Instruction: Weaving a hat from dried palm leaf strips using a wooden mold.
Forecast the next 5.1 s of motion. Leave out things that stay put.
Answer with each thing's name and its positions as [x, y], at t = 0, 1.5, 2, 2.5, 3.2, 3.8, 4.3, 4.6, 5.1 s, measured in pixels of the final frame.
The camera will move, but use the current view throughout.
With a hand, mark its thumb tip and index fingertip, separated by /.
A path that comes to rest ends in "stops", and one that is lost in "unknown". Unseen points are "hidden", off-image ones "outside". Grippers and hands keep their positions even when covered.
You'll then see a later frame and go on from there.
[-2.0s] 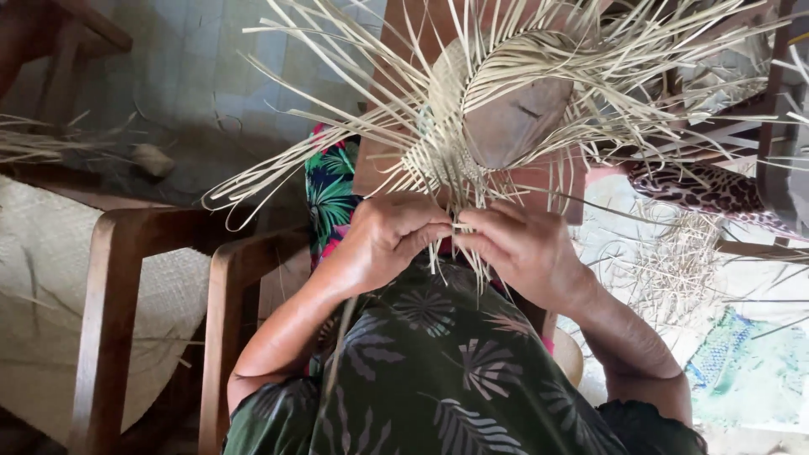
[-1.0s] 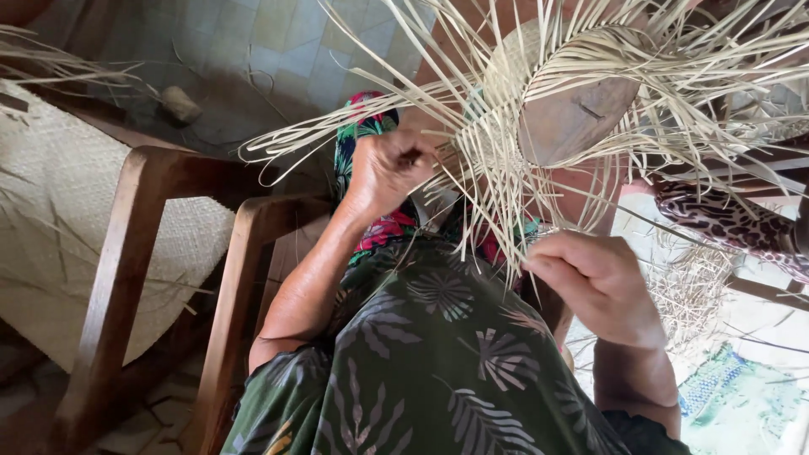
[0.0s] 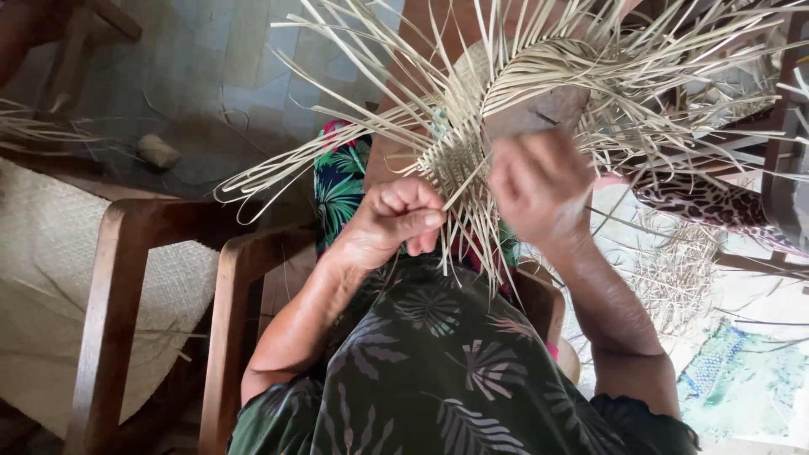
partly woven palm leaf hat on wooden mold: [518, 107] [494, 105] [501, 102] [514, 99] [517, 95] [515, 95] [509, 96] stops
left hand: [439, 218]/[439, 222] [409, 166]/[398, 161] [412, 156]/[417, 163] [416, 155]/[414, 161] [417, 152]/[419, 157] [419, 153]/[418, 161] [421, 154]/[422, 160] [417, 156]/[422, 158] [423, 161]/[417, 166]
right hand: [504, 145]/[501, 141] [433, 164]/[435, 173] [437, 145]/[446, 145] [537, 62]/[544, 66] [464, 133]/[473, 143] [469, 131]/[475, 140] [426, 157]/[415, 144] [423, 160]/[419, 154] [416, 146]/[417, 143]

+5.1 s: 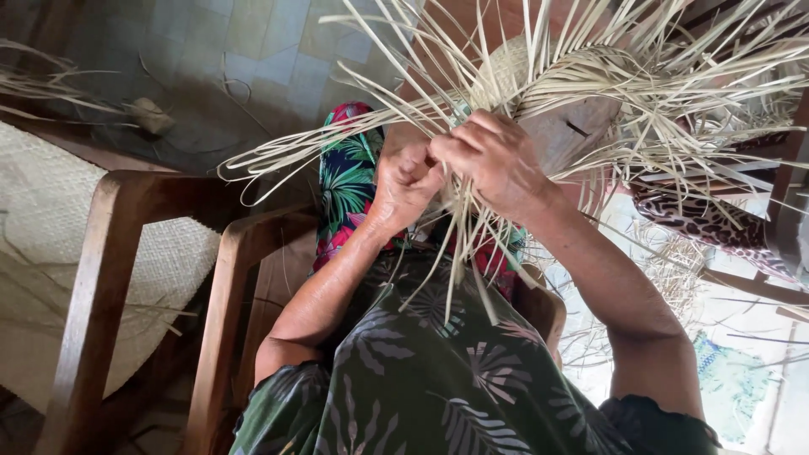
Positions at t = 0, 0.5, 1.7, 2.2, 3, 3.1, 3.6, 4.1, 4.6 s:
left hand: [445, 162]/[439, 167] [450, 156]/[438, 169] [465, 152]/[453, 155] [459, 146]/[449, 170] [469, 146]/[472, 148] [467, 148]/[466, 148] [462, 146]/[461, 144] [476, 139]/[475, 140] [471, 139]/[470, 143]
right hand: [440, 145]/[442, 143] [459, 158]/[457, 156] [462, 140]/[465, 138] [478, 155]/[475, 157] [478, 156]/[476, 159] [483, 152]/[477, 149] [470, 125]/[472, 126] [494, 142]/[485, 142] [485, 137]/[482, 136]

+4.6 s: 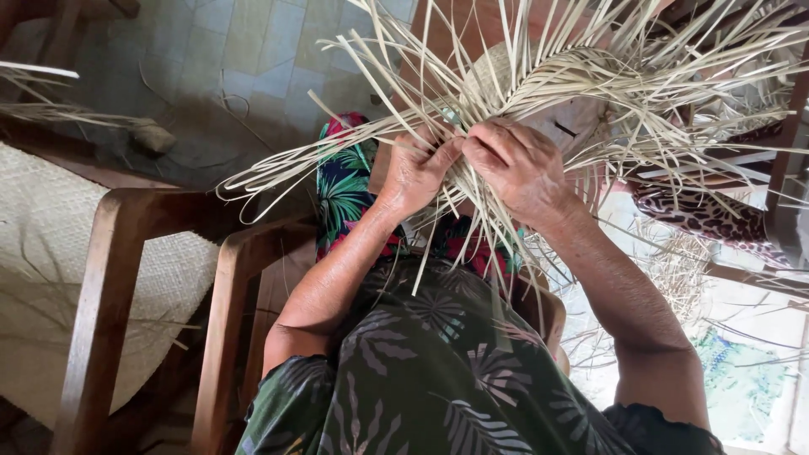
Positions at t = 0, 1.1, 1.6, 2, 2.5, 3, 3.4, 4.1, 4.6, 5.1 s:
left hand: [457, 145]/[457, 149] [469, 137]/[466, 146] [463, 135]/[455, 145] [458, 136]/[459, 151] [475, 136]/[467, 147] [479, 134]/[468, 141] [476, 139]/[427, 158] [469, 145]/[460, 151] [482, 141]/[467, 137] [394, 165]/[391, 184]
right hand: [471, 143]/[468, 142] [479, 141]/[472, 143] [461, 119]/[464, 116] [478, 152]/[488, 146] [498, 199]/[496, 197] [561, 271]/[559, 278] [575, 284]/[564, 264] [534, 251]/[538, 262] [460, 224]/[446, 225] [479, 196]/[462, 191]

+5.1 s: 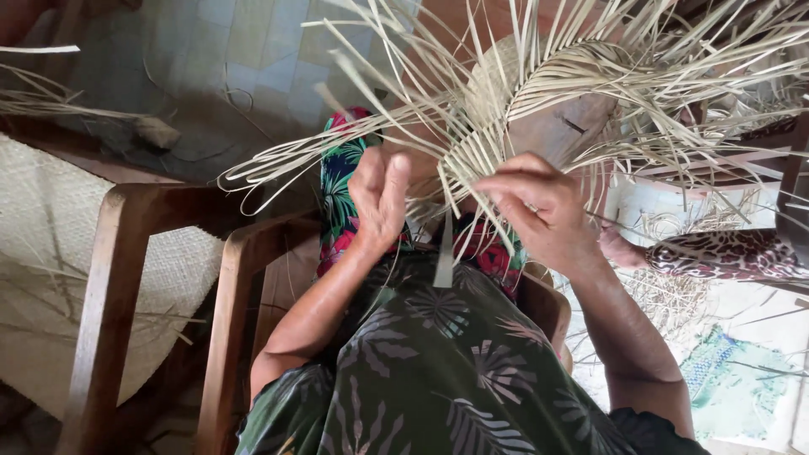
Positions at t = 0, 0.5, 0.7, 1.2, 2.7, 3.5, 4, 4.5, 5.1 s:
left hand: [402, 159]/[399, 178] [418, 169]/[418, 172] [367, 150]/[374, 157] [422, 167]/[420, 165] [439, 151]/[439, 161] [445, 155]/[436, 166] [440, 150]/[438, 168] [448, 153]/[439, 160] [462, 144]/[435, 163]
right hand: [489, 191]/[472, 186] [460, 180]/[451, 176] [477, 174]/[470, 173] [456, 160]/[460, 170] [452, 156]/[454, 142] [439, 143]/[435, 142] [453, 158]/[448, 155] [450, 140]/[453, 140] [463, 146]/[458, 145]

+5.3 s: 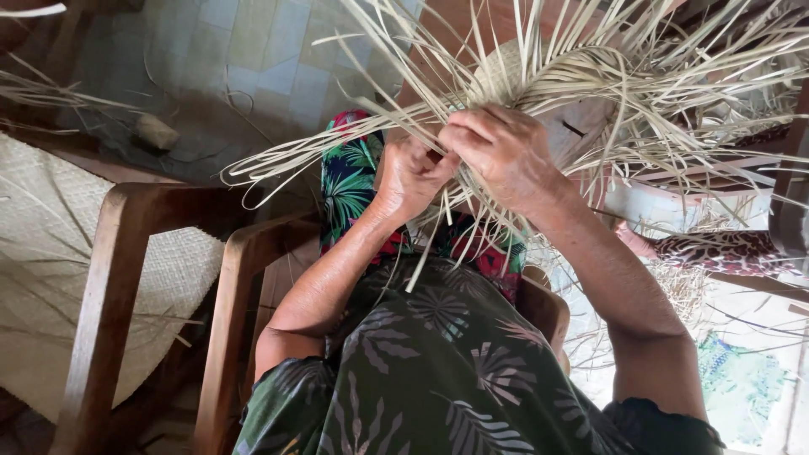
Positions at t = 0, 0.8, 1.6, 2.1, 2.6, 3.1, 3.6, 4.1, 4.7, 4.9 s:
partly woven palm leaf hat on wooden mold: [542, 105] [543, 111] [544, 113] [547, 112] [538, 116] [542, 113] [548, 112] [547, 114] [590, 117] [590, 117]
left hand: [461, 154]/[443, 166] [470, 146]/[461, 159] [458, 149]/[457, 153] [465, 149]/[456, 163] [462, 151]/[450, 158] [449, 124]/[455, 131] [475, 226]/[469, 221] [443, 238]/[429, 253] [565, 201]/[570, 187] [553, 219]/[562, 152]
right hand: [452, 135]/[454, 135] [474, 178]/[470, 171] [537, 264]/[528, 260] [531, 278]/[522, 271] [542, 255]/[541, 262] [445, 223]/[437, 222] [478, 220]/[474, 203] [586, 219]/[578, 235] [620, 222]/[613, 221] [651, 183]/[649, 181]

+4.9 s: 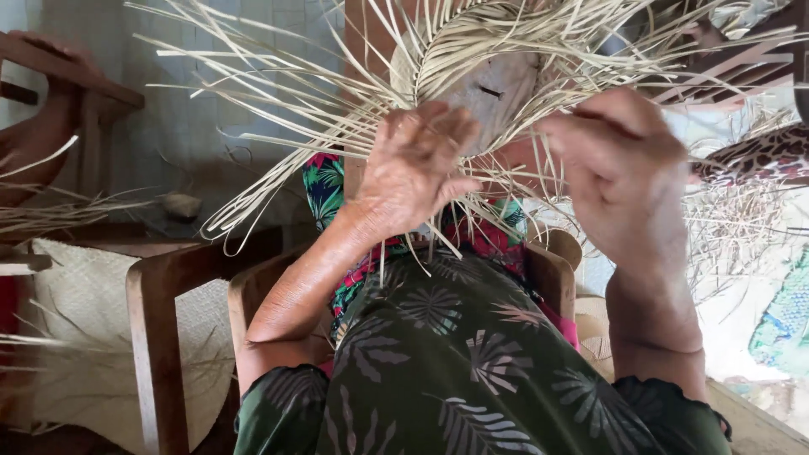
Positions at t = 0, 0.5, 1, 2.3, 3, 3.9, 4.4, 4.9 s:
partly woven palm leaf hat on wooden mold: [464, 81] [463, 83] [464, 83] [457, 85] [460, 82] [459, 81] [482, 91] [482, 95]
left hand: [478, 191]/[473, 120] [463, 244]/[444, 185] [461, 240]/[441, 186] [448, 305]/[468, 298] [301, 261]/[333, 245] [410, 129]/[396, 107] [442, 153]/[431, 131] [399, 144]/[391, 132]
right hand: [551, 127]/[545, 126] [468, 166]/[476, 166] [472, 159]/[479, 167] [448, 147]/[450, 152] [442, 145]/[450, 150] [495, 76]/[491, 109] [523, 88]/[520, 123] [543, 111]/[553, 101]

